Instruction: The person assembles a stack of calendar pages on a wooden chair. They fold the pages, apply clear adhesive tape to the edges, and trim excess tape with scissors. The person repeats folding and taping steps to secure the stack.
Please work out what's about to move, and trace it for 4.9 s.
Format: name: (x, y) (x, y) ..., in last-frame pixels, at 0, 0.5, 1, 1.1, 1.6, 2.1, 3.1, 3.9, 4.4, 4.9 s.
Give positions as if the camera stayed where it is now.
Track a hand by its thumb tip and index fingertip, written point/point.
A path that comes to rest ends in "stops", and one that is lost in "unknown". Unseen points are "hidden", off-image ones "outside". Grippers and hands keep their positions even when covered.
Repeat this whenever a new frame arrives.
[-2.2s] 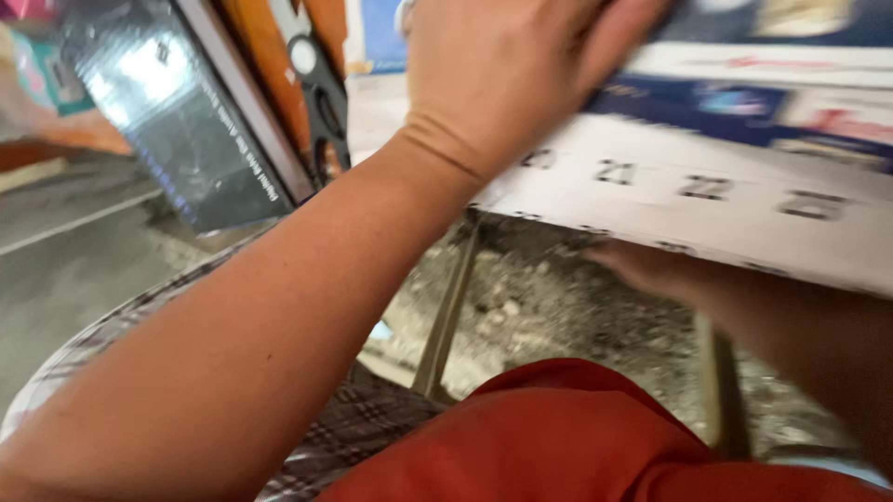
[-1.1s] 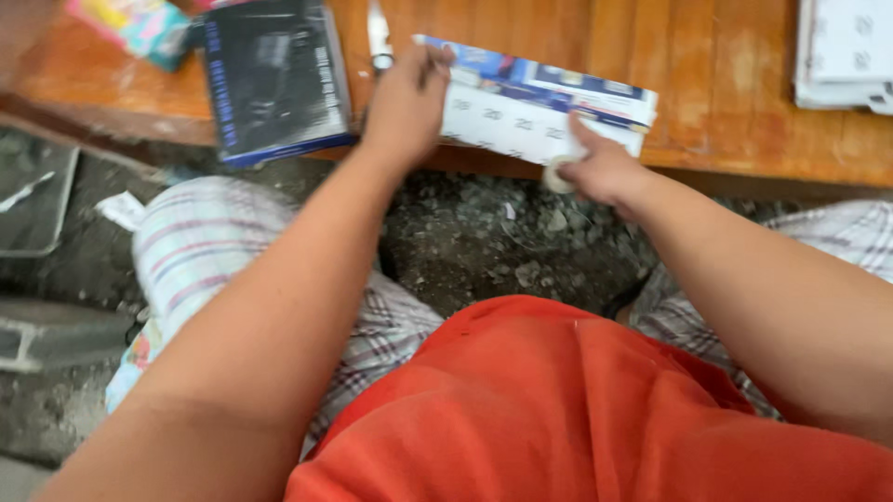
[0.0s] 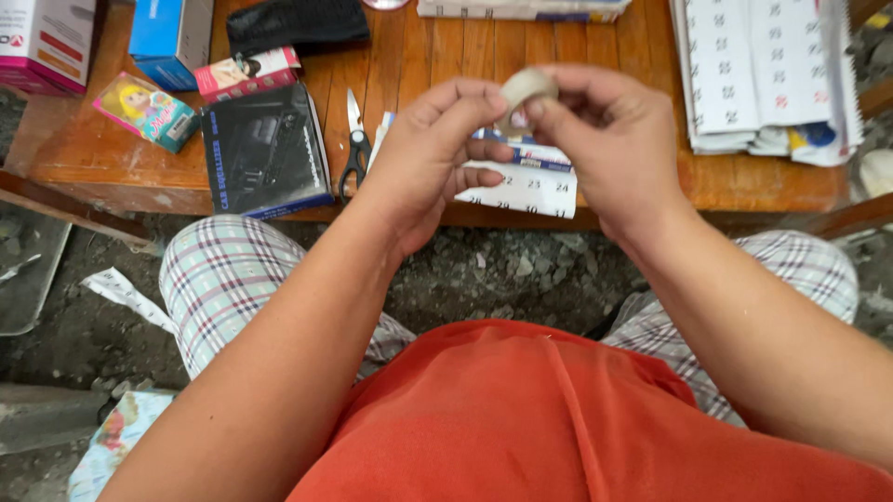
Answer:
roll of clear tape: (526, 100) (520, 127) (528, 132) (517, 125) (507, 131) (465, 107) (471, 86) outside (515, 6) outside
left hand: (492, 100)/(502, 102) (481, 114)/(496, 119) (503, 121)/(495, 123) (515, 129)/(494, 120) (490, 112)/(504, 127) (452, 72)/(475, 95) (458, 77)/(462, 88) (456, 20)/outside (485, 9)/(499, 28) (470, 30)/outside
right hand: (535, 108)/(533, 73) (532, 141)/(537, 122) (527, 143)/(542, 127) (533, 138)/(541, 123) (525, 167)/(507, 103) (654, 147)/(591, 38) (579, 196)/(533, 91) outside (536, 7)/(513, 20) outside

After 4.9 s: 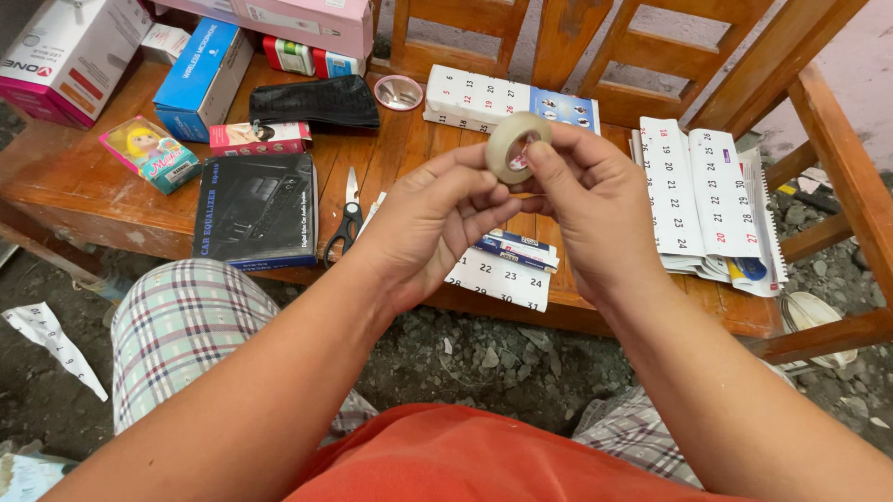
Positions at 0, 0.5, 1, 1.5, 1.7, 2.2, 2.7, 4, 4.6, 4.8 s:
roll of clear tape: (519, 149) (506, 157) (497, 208) (505, 223) (504, 230) (501, 240) (497, 247) (527, 271) (527, 299) (523, 279)
left hand: (486, 178)/(507, 158) (489, 172)/(506, 173) (481, 199)/(495, 211) (482, 211)/(499, 228) (484, 217)/(498, 235) (482, 224)/(495, 244) (480, 233)/(497, 246) (503, 258)/(525, 268) (505, 275)/(516, 269) (504, 252)/(501, 254)
right hand: (540, 152)/(524, 139) (524, 158)/(496, 177) (503, 224)/(500, 184) (518, 233)/(515, 213) (512, 244)/(511, 224) (514, 250)/(509, 228) (510, 259)/(506, 237) (541, 278)/(536, 255) (540, 276)/(521, 278) (536, 262)/(522, 269)

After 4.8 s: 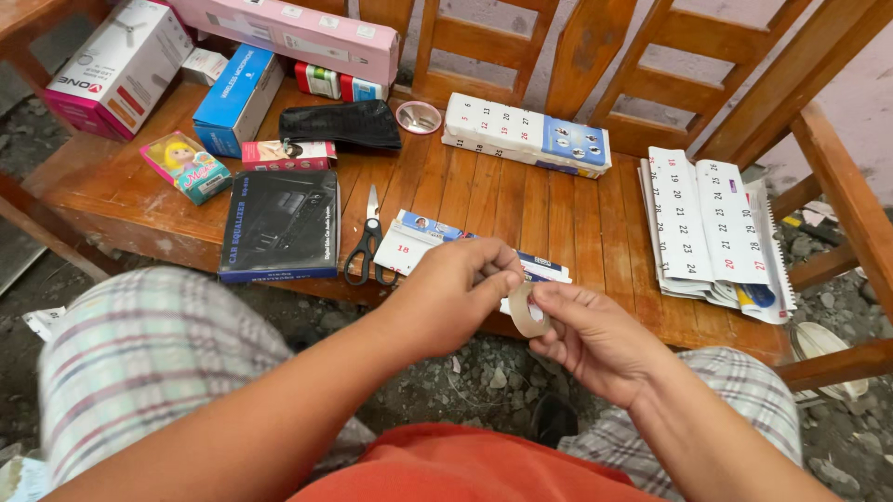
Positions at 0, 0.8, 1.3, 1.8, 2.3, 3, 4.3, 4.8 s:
roll of clear tape: (530, 308) (488, 272) (474, 241) (494, 213) (514, 241) (519, 233) (532, 227) (540, 204)
left hand: (512, 281)/(509, 283) (498, 238)/(478, 248) (473, 196)/(467, 220) (477, 192)/(483, 195) (493, 215)/(488, 214) (499, 213)/(499, 214) (500, 206)/(496, 205) (508, 187)/(500, 180)
right hand: (543, 291)/(529, 298) (503, 256)/(494, 261) (489, 229)/(481, 235) (506, 199)/(494, 207) (520, 225)/(512, 236) (530, 215)/(517, 224) (550, 222)/(538, 227) (561, 199)/(549, 194)

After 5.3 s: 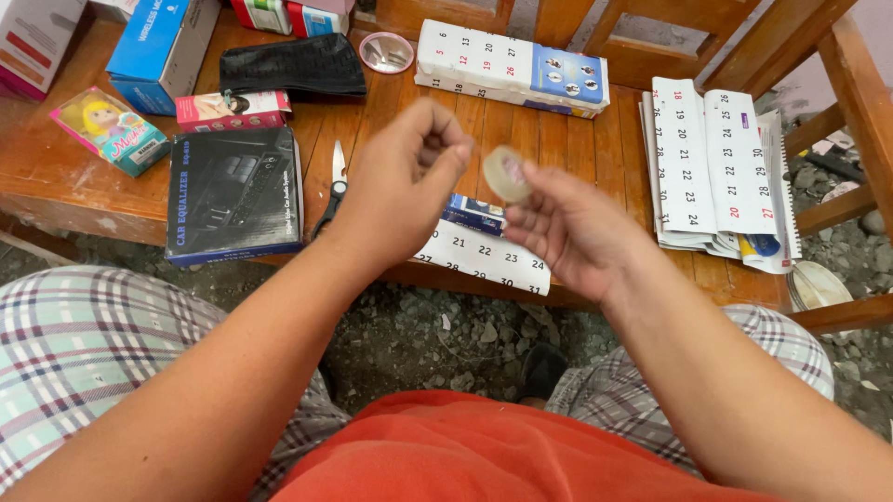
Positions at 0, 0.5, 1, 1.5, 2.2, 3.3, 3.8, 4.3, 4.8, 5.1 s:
folded calendar page bundle: (453, 240) (467, 236) (484, 238) (496, 229) (502, 203) (496, 189) stops
roll of clear tape: (508, 174) (419, 211) (364, 234) (418, 216) hidden (468, 214) (464, 209) (473, 228) stops
left hand: (460, 152)/(453, 149) (388, 190)/(381, 182) (346, 188)/(340, 186) (408, 184)/(401, 178) (439, 197)/(438, 192) (453, 205)/(448, 204) (446, 204)/(435, 201) (437, 197)/(429, 197) (437, 203)/(418, 188) (435, 199)/(423, 195)
right hand: (527, 168)/(518, 178) (456, 276)/(465, 217) (494, 277)/(477, 225) (415, 247)/(439, 209) (464, 212)/(458, 216) (464, 198)/(454, 207) (462, 199)/(459, 203) (465, 208)/(468, 233) (455, 219)/(468, 233) (455, 221)/(471, 237)

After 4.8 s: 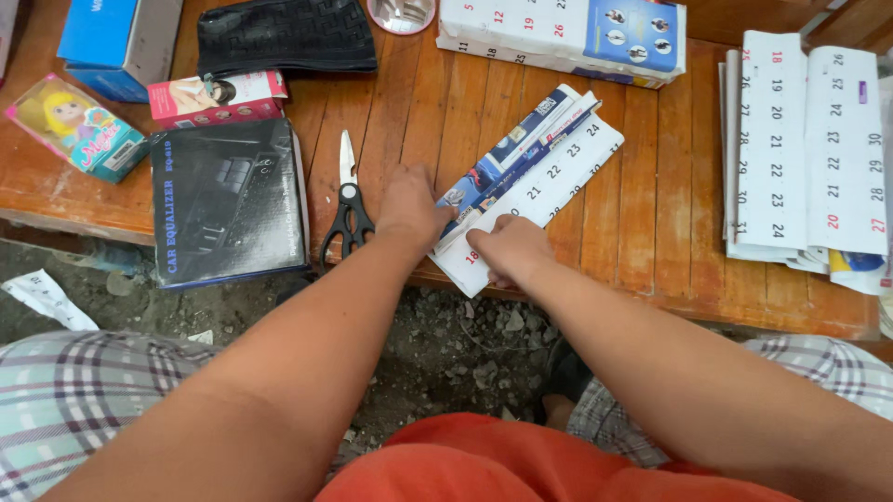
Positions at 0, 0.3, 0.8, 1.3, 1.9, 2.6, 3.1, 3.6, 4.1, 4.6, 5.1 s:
folded calendar page bundle: (525, 185) (525, 184) (520, 181) (516, 186) (506, 188) stops
black-handled scissors: (349, 198) (349, 198) (349, 198) (349, 198) (352, 197) (435, 272) (427, 303) (434, 284) (435, 284) (435, 302) (435, 290)
left hand: (453, 212)/(430, 193) (450, 205)/(435, 199) (454, 210)/(440, 193) (446, 213)/(435, 198) (372, 232)/(335, 199) (427, 285)/(433, 299) (428, 330)/(430, 319) (434, 312)/(434, 302) (427, 310)/(432, 308) (424, 325)/(428, 327) (426, 317)/(429, 314)

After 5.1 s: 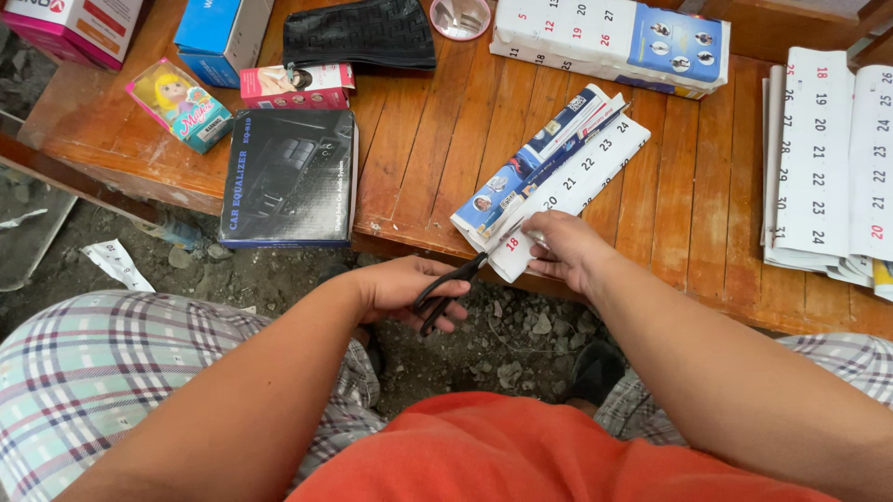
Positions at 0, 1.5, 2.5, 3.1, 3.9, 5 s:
folded calendar page bundle: (551, 180) (554, 185) (537, 216) (535, 231) (539, 227) (536, 224)
roll of clear tape: (540, 243) hidden (603, 195) (586, 191) (586, 182) hidden
black-handled scissors: (473, 265) (408, 157) stops
left hand: (464, 286)/(466, 289) (413, 201)/(395, 165) (503, 288)/(511, 240) (560, 178)/(561, 175) (572, 173)/(570, 179) (559, 167)/(549, 169)
right hand: (526, 227)/(525, 226) (555, 244)/(561, 253) (589, 194)/(596, 186) (570, 189)/(576, 181) (571, 185)/(577, 169) (569, 186)/(593, 198)

